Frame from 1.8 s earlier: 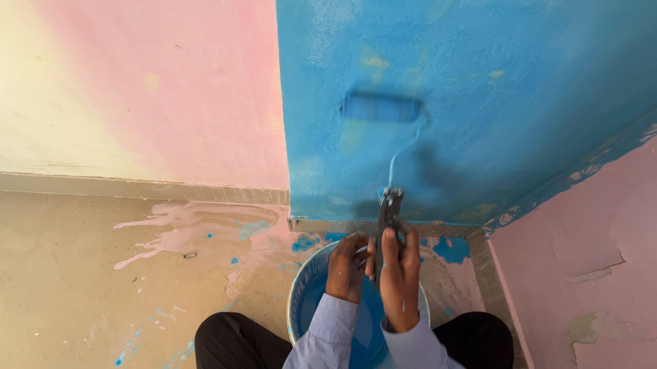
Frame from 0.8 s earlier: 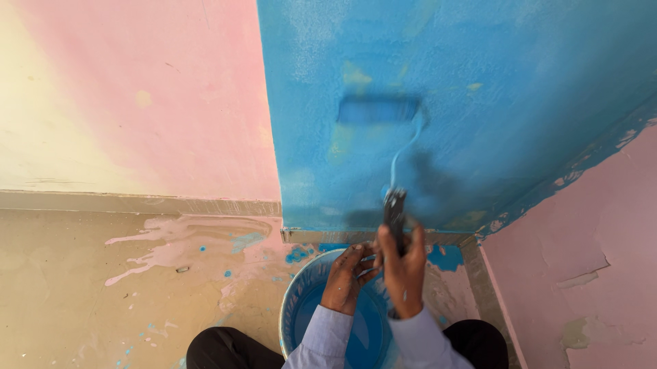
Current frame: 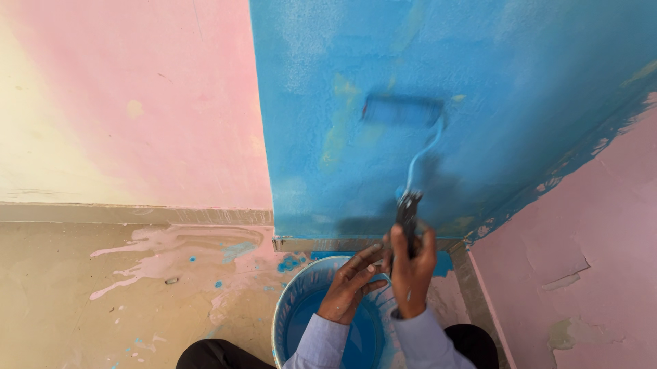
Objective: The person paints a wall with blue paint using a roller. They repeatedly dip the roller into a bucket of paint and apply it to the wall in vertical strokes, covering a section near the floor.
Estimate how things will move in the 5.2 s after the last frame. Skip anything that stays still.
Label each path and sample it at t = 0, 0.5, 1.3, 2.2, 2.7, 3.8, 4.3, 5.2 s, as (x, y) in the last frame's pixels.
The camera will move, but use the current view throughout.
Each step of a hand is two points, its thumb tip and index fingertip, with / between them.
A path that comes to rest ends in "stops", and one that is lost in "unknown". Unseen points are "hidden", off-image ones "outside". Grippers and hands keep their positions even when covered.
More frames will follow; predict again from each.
paint roller with black handle: (412, 168) (420, 179) (448, 154) (447, 183) (453, 171) (457, 170) (459, 153) (437, 150)
left hand: (373, 266)/(378, 247) (374, 266)/(379, 250) (402, 291)/(408, 262) (421, 260)/(434, 264) (401, 252)/(432, 252) (407, 245)/(418, 249) (409, 248)/(414, 250) (393, 235)/(396, 244)
right hand: (396, 230)/(402, 221) (407, 234)/(410, 226) (429, 218)/(433, 209) (434, 243)/(437, 236) (436, 232)/(441, 225) (438, 230)/(444, 223) (438, 217)/(445, 209) (414, 215)/(421, 208)

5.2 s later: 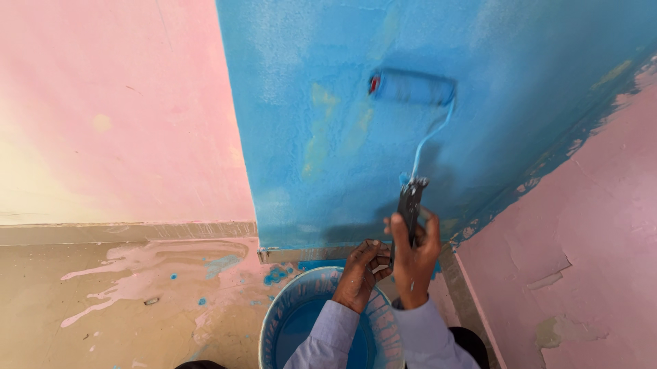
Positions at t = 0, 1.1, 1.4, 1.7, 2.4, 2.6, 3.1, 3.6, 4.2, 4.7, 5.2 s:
paint roller with black handle: (418, 154) (410, 203) (411, 177) (407, 142) (390, 163) (384, 161) (372, 153) (351, 184) (345, 196) (343, 202) (342, 221)
left hand: (377, 241)/(381, 250) (376, 241)/(376, 248) (375, 241)/(374, 248) (373, 241)/(372, 248) (370, 241)/(372, 247) (365, 241)/(371, 246) (351, 237)/(357, 237) (332, 232)/(340, 232) (334, 232)/(342, 231) (336, 235)/(344, 233) (325, 258)/(331, 250)
right hand: (397, 221)/(404, 213) (402, 264)/(412, 252) (409, 241)/(423, 226) (410, 219)/(425, 199) (377, 233)/(388, 221) (367, 231)/(378, 221) (353, 224)/(366, 213) (339, 246)/(352, 232) (332, 254)/(344, 241) (333, 262)/(341, 252) (337, 281)/(343, 270)

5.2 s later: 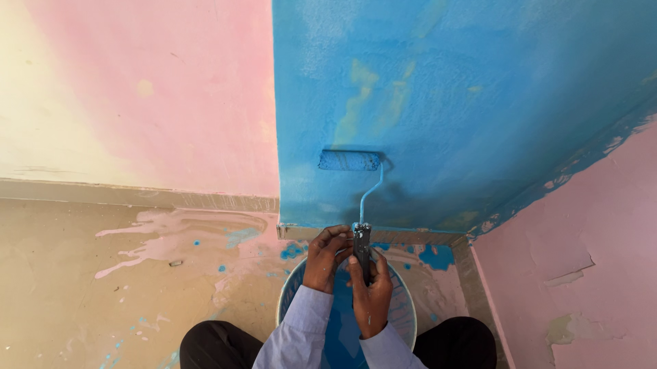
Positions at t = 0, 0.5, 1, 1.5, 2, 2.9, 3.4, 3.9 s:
paint roller with black handle: (362, 202) (359, 194) (353, 203) (347, 231) (349, 226) (369, 180) (382, 131) (365, 172)
left hand: (342, 237)/(348, 229) (337, 229)/(347, 233) (335, 229)/(342, 241) (325, 230)/(332, 245) (326, 228)/(333, 241) (334, 225)/(342, 236) stops
right hand: (353, 259)/(359, 250) (346, 250)/(354, 242) (341, 258)/(349, 252) (343, 281)/(350, 282) (349, 270)/(350, 273) (367, 244)/(366, 241) (373, 209)/(374, 200) (357, 233)/(360, 226)

